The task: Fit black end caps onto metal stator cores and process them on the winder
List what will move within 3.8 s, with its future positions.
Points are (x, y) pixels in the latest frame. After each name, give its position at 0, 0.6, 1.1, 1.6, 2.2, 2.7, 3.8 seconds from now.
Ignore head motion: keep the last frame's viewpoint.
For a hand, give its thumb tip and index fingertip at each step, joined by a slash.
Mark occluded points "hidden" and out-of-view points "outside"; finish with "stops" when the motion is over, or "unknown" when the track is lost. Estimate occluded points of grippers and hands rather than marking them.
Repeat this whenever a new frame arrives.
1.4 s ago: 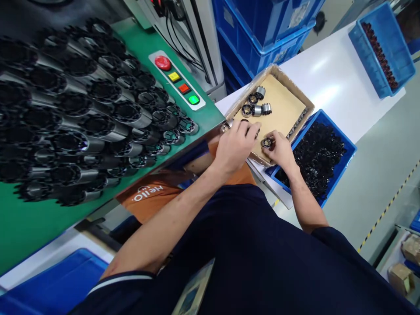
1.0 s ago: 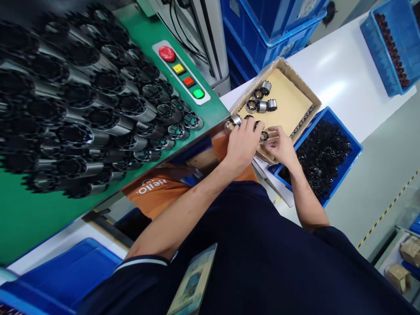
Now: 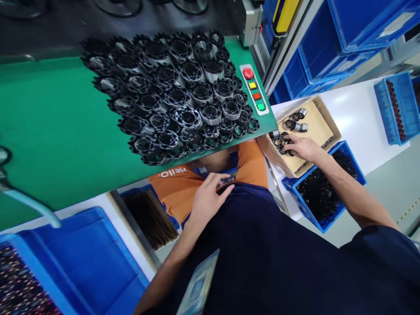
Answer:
pair of capped stator cores: (287, 144) (302, 152) (126, 92) (162, 75) (95, 71) hidden hidden
left hand: (231, 184)/(230, 178) (113, 180)/(126, 181) (116, 151)/(123, 154) (119, 153)/(128, 156) (121, 154)/(126, 157) unknown
right hand: (292, 151)/(283, 151) (309, 158)/(298, 159) (125, 82)/(145, 77) (164, 73)/(171, 80) (62, 82)/(113, 94) (271, 140)/(278, 135) (294, 134)/(290, 124)

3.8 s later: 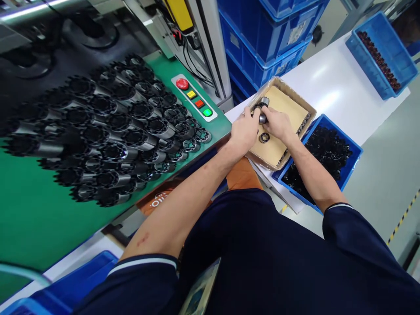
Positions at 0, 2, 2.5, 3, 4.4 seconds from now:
bunch of capped stator cores: (261, 116) hidden outside hidden hidden
capped stator core: (264, 137) hidden hidden (269, 116) (244, 191)
capped stator core: (264, 102) (264, 102) (264, 102) (264, 102) (267, 113)
left hand: (252, 129)/(257, 114) (69, 206)/(78, 206) (72, 207)/(79, 205) (169, 201)/(168, 196) (251, 190)/(249, 191)

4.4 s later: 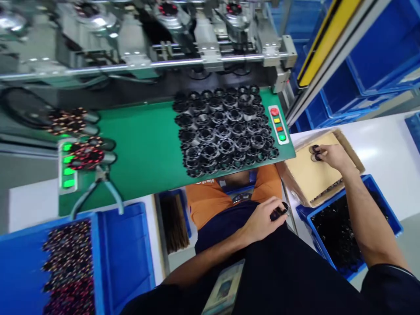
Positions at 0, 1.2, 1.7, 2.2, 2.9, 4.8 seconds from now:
capped stator core: (278, 213) (192, 126) (205, 124) hidden hidden hidden
capped stator core: (317, 153) (220, 138) (227, 129) hidden hidden hidden
left hand: (285, 215)/(283, 216) (199, 134)/(189, 114) (181, 140)/(152, 110) (204, 198)/(191, 200) (256, 209)/(253, 204) unknown
right hand: (318, 156)/(314, 153) (208, 135)/(215, 130) (296, 115)/(302, 112) (340, 165)/(347, 162) (337, 157)/(338, 157) (334, 230)/(346, 225)

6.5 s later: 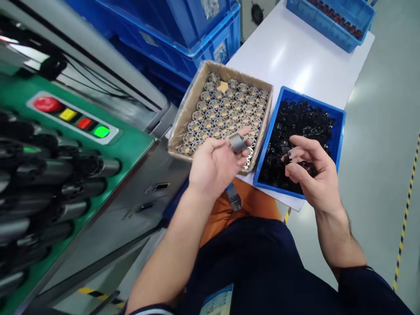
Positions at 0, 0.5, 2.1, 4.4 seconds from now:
metal stator core: (238, 143) (182, 269) (203, 239) hidden
black end cap: (289, 158) (208, 258) (209, 227) hidden
black end cap: (307, 168) (242, 276) (218, 228) hidden
left hand: (233, 133)/(248, 129) (128, 278)/(215, 230) (234, 233)/(231, 234) unknown
right hand: (283, 165)/(288, 140) (204, 274)/(200, 253) (214, 236)/(205, 202) (285, 160)/(286, 153)

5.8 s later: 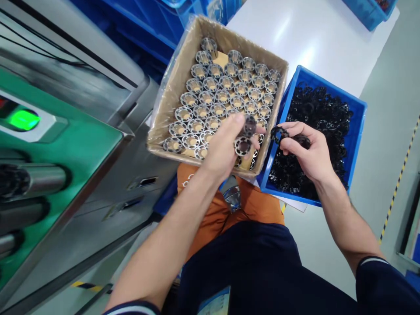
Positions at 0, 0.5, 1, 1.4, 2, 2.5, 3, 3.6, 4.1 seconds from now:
metal stator core: (243, 146) (247, 152) (249, 153) (250, 156) (246, 152) (246, 150) (246, 149) (246, 148) hidden
black end cap: (279, 135) (243, 126) (245, 129) (243, 128) (243, 125) hidden hidden hidden hidden
black end cap: (301, 142) (274, 135) (276, 138) (276, 139) (281, 135) (272, 131) (257, 129) (259, 131) (261, 134)
left hand: (246, 111)/(253, 123) (246, 121)/(256, 113) (244, 117)/(264, 121) (247, 115)/(269, 127) (245, 122)/(264, 131) (261, 119)/(263, 124) (245, 116)/(257, 132) (248, 117)/(258, 129) (254, 125)/(263, 131)
right hand: (276, 141)/(282, 140) (244, 144)/(251, 126) (251, 143)/(251, 127) (249, 145)/(249, 126) (258, 139)/(259, 116) (263, 129)/(271, 130) (249, 141)/(256, 132) (246, 144)/(256, 122) (248, 148)/(261, 129)

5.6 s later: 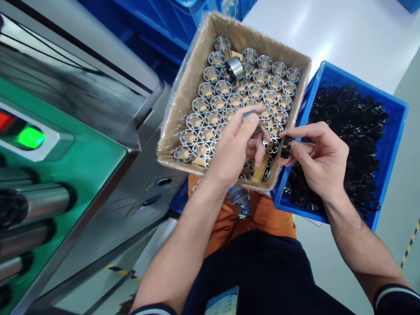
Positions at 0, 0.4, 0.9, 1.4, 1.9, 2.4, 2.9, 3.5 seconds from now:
metal stator core: (252, 123) (260, 142) (261, 147) (261, 149) (251, 146) (276, 149) (278, 152) (271, 150)
black end cap: (286, 147) (271, 145) (270, 146) (269, 150) (247, 155) hidden hidden hidden
black end cap: hidden hidden hidden hidden hidden hidden (294, 155) (280, 150)
left hand: (263, 114)/(263, 119) (254, 123)/(265, 140) (258, 137)/(279, 127) (256, 138)/(279, 128) (223, 121)/(261, 132) (277, 137)/(288, 140) (282, 138)/(289, 148) (275, 131)/(288, 139)
right hand: (285, 142)/(284, 132) (264, 161)/(271, 134) (265, 162)/(266, 139) (264, 168)/(266, 145) (319, 144)/(319, 136) (313, 174)/(305, 159) (279, 166)/(291, 141) (274, 166)/(280, 144)

